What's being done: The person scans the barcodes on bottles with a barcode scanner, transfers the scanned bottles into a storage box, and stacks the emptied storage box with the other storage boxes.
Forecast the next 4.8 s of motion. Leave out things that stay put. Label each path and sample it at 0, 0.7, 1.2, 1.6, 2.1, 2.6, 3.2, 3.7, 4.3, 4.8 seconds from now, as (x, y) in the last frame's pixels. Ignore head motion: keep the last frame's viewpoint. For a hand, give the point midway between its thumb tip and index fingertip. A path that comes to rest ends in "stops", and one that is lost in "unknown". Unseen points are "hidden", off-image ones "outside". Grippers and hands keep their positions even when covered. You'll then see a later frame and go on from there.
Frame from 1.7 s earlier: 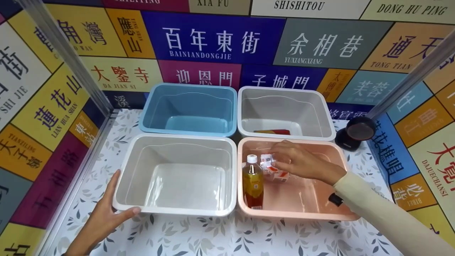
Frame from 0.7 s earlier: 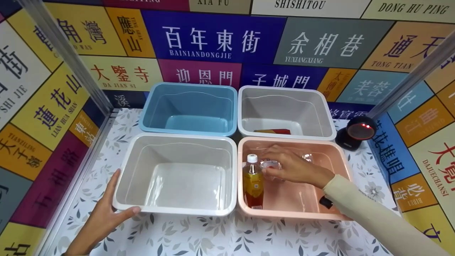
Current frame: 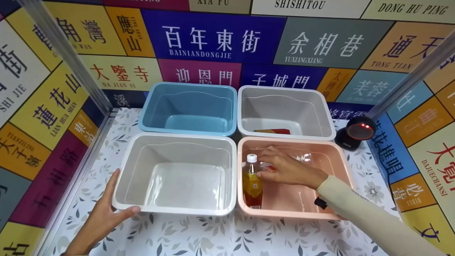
tea bottle with yellow-red label and white cap: (252, 183) (253, 183) (254, 182) (255, 179) (264, 171) (274, 168) (286, 164) (295, 163) (307, 159) (315, 157)
right hand: (259, 166) (258, 171) (258, 167) (259, 164) (269, 155) (281, 152) (295, 148) (306, 147) (320, 142) (331, 140)

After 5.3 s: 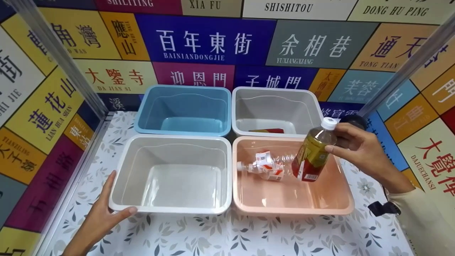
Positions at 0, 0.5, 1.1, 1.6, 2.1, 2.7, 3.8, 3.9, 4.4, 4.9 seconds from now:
tea bottle with yellow-red label and white cap: (314, 151) (319, 149) (328, 145) (337, 141) (345, 139) (349, 137) (357, 139) (357, 139) (359, 140) (360, 142)
right hand: (330, 135) (335, 132) (346, 128) (356, 123) (361, 120) (363, 118) (370, 119) (371, 119) (373, 120) (372, 123)

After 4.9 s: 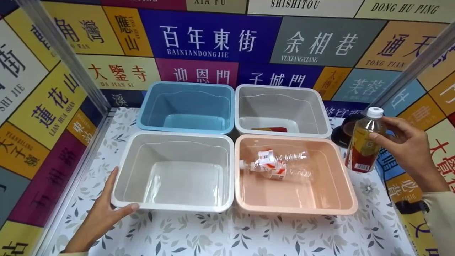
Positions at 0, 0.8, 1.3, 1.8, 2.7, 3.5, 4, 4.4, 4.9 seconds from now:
right hand: (378, 123) (375, 128) (373, 129) (369, 131) (368, 133) (372, 131) (373, 133) (376, 134) (377, 133)

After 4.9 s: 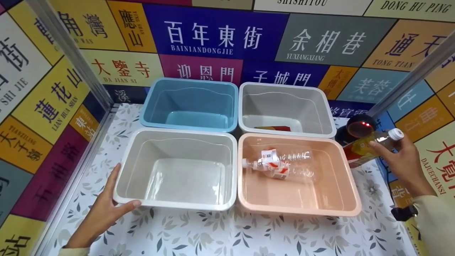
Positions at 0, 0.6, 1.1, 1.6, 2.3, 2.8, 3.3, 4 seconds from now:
tea bottle with yellow-red label and white cap: (369, 149) (371, 152) (373, 150) (374, 152) (374, 155) (374, 155) (374, 158) (377, 155)
right hand: (383, 134) (381, 135) (386, 135) (388, 137) (385, 140) (385, 140) (388, 141) (392, 140)

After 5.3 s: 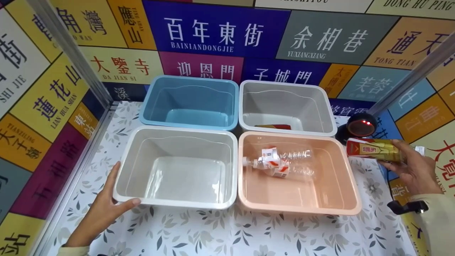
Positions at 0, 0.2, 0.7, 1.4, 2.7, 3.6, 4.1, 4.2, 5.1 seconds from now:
tea bottle with yellow-red label and white cap: (380, 151) (380, 149) (378, 150) (378, 140) hidden (350, 122) (346, 116) (345, 115) (331, 108)

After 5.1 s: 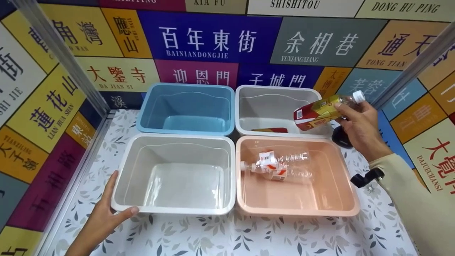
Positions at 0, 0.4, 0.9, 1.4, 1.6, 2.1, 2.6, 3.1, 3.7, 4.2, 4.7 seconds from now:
tea bottle with yellow-red label and white cap: (326, 111) (324, 109) (319, 109) (309, 111) (306, 111) (300, 115) (293, 117) (289, 120) (288, 121) (287, 121) (263, 124)
right hand: (345, 98) (344, 96) (334, 95) (314, 98) (309, 98) (298, 106) (290, 114) (288, 118) (286, 121) (288, 119) (291, 116)

